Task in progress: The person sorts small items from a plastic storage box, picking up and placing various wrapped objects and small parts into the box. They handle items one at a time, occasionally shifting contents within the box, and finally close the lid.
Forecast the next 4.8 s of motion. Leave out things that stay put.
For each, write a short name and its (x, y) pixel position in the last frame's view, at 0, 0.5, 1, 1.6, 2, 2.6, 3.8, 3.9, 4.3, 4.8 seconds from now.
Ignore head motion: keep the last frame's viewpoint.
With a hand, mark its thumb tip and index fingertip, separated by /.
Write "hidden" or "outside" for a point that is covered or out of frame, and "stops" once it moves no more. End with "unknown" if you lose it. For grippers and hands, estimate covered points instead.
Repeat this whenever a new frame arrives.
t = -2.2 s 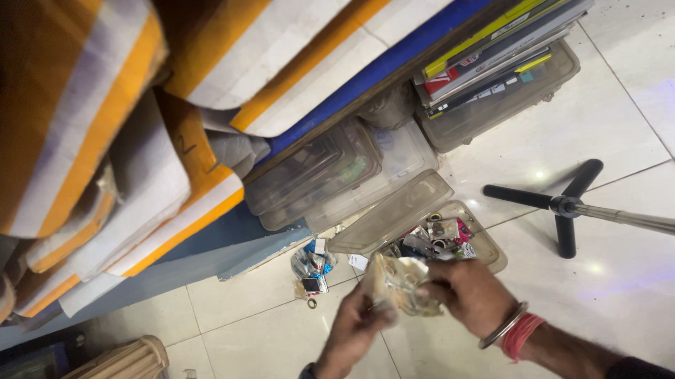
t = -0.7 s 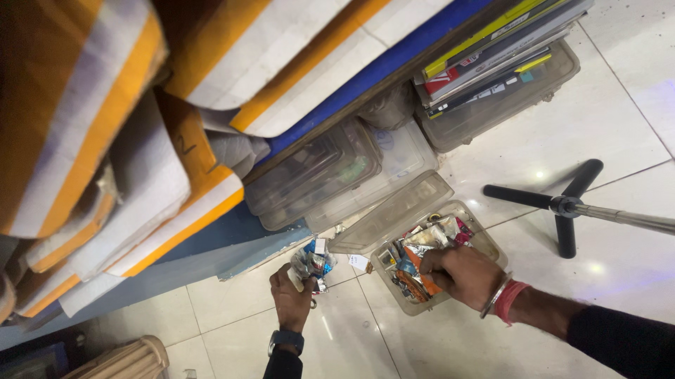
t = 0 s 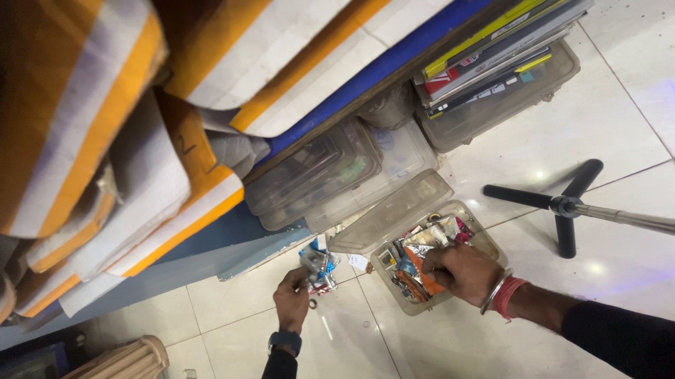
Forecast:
light blue plastic pouch: (314, 263) (314, 265) (311, 260) (395, 301) (421, 260) stops
small clear plastic bag: hidden hidden hidden hidden (345, 301) (345, 301) (345, 301) (345, 301) (343, 302) (408, 306)
left hand: (306, 279)/(304, 267) (326, 280)/(301, 251) (306, 276)/(302, 259) (384, 301)/(386, 298) (312, 274)/(299, 272) (313, 272)/(294, 271) (351, 292)/(345, 290) (348, 306)/(338, 305) (348, 307)/(339, 305) (407, 314)/(394, 307)
right hand: (438, 274)/(428, 272) (440, 276)/(431, 274) (441, 275)/(430, 270) (401, 298)/(399, 280) (448, 256)/(441, 234) (446, 266)/(437, 250) (437, 278)/(425, 257) (445, 277)/(432, 252) (458, 281)/(445, 262) (404, 311)/(403, 300)

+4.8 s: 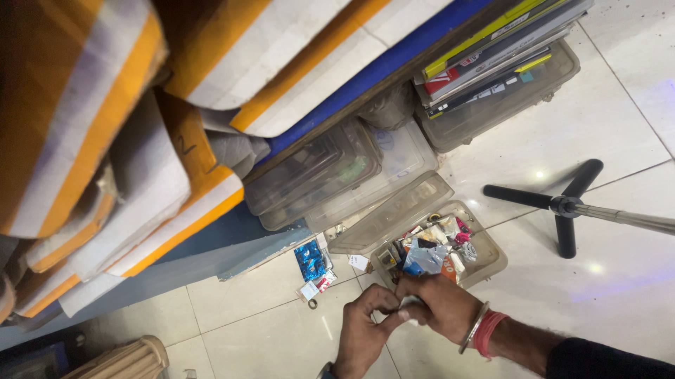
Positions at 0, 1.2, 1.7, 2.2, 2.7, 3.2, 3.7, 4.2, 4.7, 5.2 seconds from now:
small clear plastic bag: (409, 306) (465, 246) stops
small clear parts packet: hidden hidden hidden hidden hidden hidden (322, 256) (414, 298) hidden hidden
left hand: (408, 314)/(395, 307) (417, 307)/(415, 305) (371, 274)/(349, 259) (353, 275)/(348, 278) (391, 286)/(386, 284) (345, 259)/(328, 231) (317, 261)/(321, 251) (407, 301)/(404, 295) (338, 259)/(332, 245) (345, 261)/(342, 250)
right hand: (405, 312)/(404, 301) (431, 309)/(426, 301) (449, 289)/(439, 277) (442, 287)/(432, 273) (459, 278)/(440, 257) (454, 298)/(444, 284) (456, 295)/(434, 281) (410, 303)/(413, 286) (454, 264)/(441, 249) (444, 264)/(434, 254)

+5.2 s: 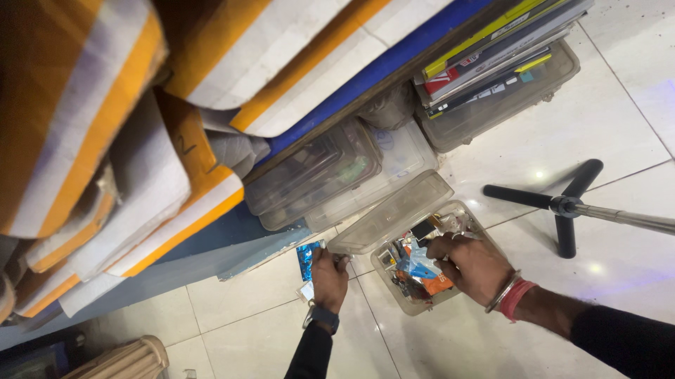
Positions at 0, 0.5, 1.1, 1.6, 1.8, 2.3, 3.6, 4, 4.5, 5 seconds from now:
small gray parts packet: (337, 260) (406, 292) hidden hidden hidden hidden hidden hidden hidden hidden
small whitish parts packet: hidden (340, 259) (340, 259) (342, 275) (400, 302) (417, 260) hidden hidden hidden hidden
left hand: (345, 260)/(341, 250) (400, 305)/(392, 297) (336, 266)/(330, 250) (356, 273)/(347, 267) (408, 309)/(387, 292) (337, 273)/(332, 265) (365, 286)/(363, 272) (395, 293)/(388, 289) (333, 255)/(326, 243) (345, 261)/(343, 260)
right hand: (444, 263)/(433, 253) (415, 300)/(406, 283) (451, 266)/(440, 253) (440, 282)/(432, 272) (421, 302)/(414, 278) (473, 279)/(448, 260) (414, 287)/(411, 274) (434, 280)/(424, 260) (443, 282)/(437, 275) (432, 284)/(420, 264)

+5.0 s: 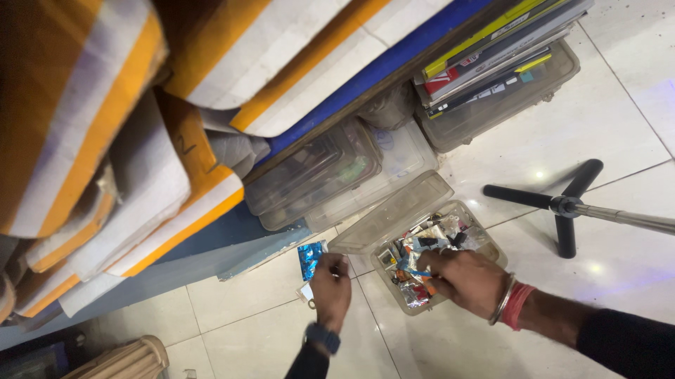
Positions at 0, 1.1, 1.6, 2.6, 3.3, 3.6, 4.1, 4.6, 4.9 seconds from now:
blue foil packet strip: (310, 259) (312, 261) (316, 265) (448, 227) stops
silver and red foil packet: (327, 279) (327, 279) (327, 279) (327, 279) (351, 291) (397, 297) (414, 261) stops
small white-labelled packet: (307, 292) hidden hidden (308, 287) (309, 287) (310, 287) (308, 287) (311, 291) (361, 301)
left hand: (344, 261)/(343, 259) (309, 271)/(294, 266) (315, 267)/(311, 269) (315, 288)/(305, 283) (345, 295)/(343, 295) (369, 306)/(370, 293) (311, 291)/(292, 279) (312, 294)/(308, 291) (362, 309)/(360, 303)
right hand: (431, 283)/(420, 264) (451, 271)/(436, 258) (442, 276)/(427, 266) (470, 266)/(461, 237) (419, 291)/(416, 267) (393, 299)/(396, 280) (443, 277)/(434, 252) (428, 284)/(426, 266) (423, 303)/(417, 281)

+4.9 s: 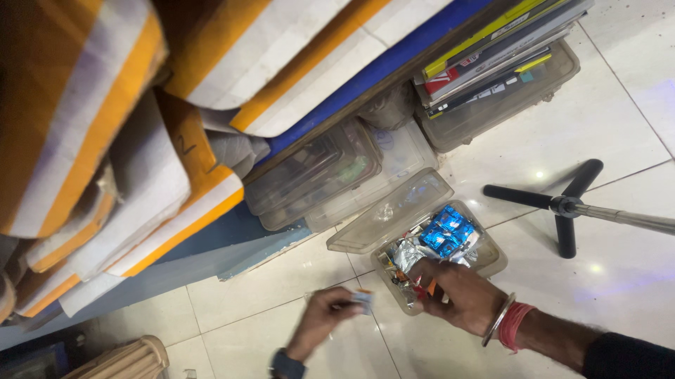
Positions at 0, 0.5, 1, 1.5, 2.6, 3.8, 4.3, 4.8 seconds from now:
small white-labelled packet: (361, 302) (446, 252) (456, 253) (461, 246) stops
tiny yellowish packet: hidden (313, 298) (313, 298) (311, 297) (435, 238) stops
small dark metal ring: (316, 307) (316, 307) (316, 307) (316, 307) (316, 310) (419, 305) hidden hidden
left hand: (362, 310)/(360, 304) (342, 336)/(333, 327) (310, 330)/(297, 317) (315, 301)/(312, 293) (320, 321)/(314, 304) (438, 314)/(411, 285) (390, 299)/(389, 292) (413, 271)/(409, 270)
right hand: (423, 304)/(417, 282) (455, 264)/(454, 237) (458, 267)/(449, 248) (471, 273)/(464, 260) (494, 325)/(489, 303) (424, 306)/(423, 294) (438, 269)/(443, 265) (456, 284)/(433, 262)

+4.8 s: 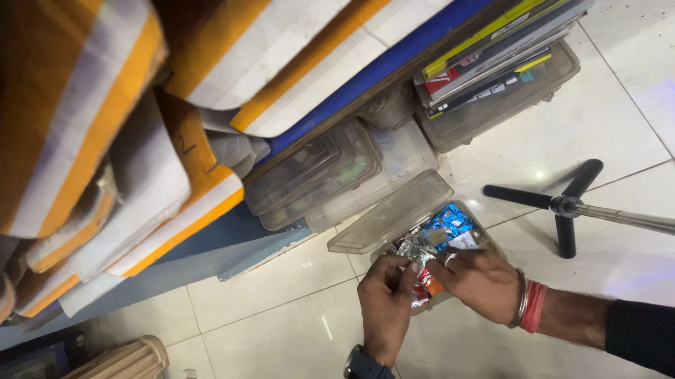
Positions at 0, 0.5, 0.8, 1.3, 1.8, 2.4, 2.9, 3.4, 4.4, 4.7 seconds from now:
left hand: (414, 269)/(410, 269) (413, 263)/(409, 272) (412, 274)/(411, 264) (405, 276)/(405, 279) (409, 286)/(410, 289) (470, 361)/(419, 271) (339, 279)/(364, 230) (328, 271)/(369, 245) (418, 283)/(396, 240) (412, 279)/(378, 250)
right hand: (457, 282)/(434, 261) (458, 271)/(439, 252) (464, 270)/(436, 252) (474, 254)/(457, 238) (439, 279)/(435, 263) (458, 219)/(420, 233) (464, 252)/(428, 251) (412, 357)/(366, 299) (411, 341)/(373, 270) outside/(355, 300)

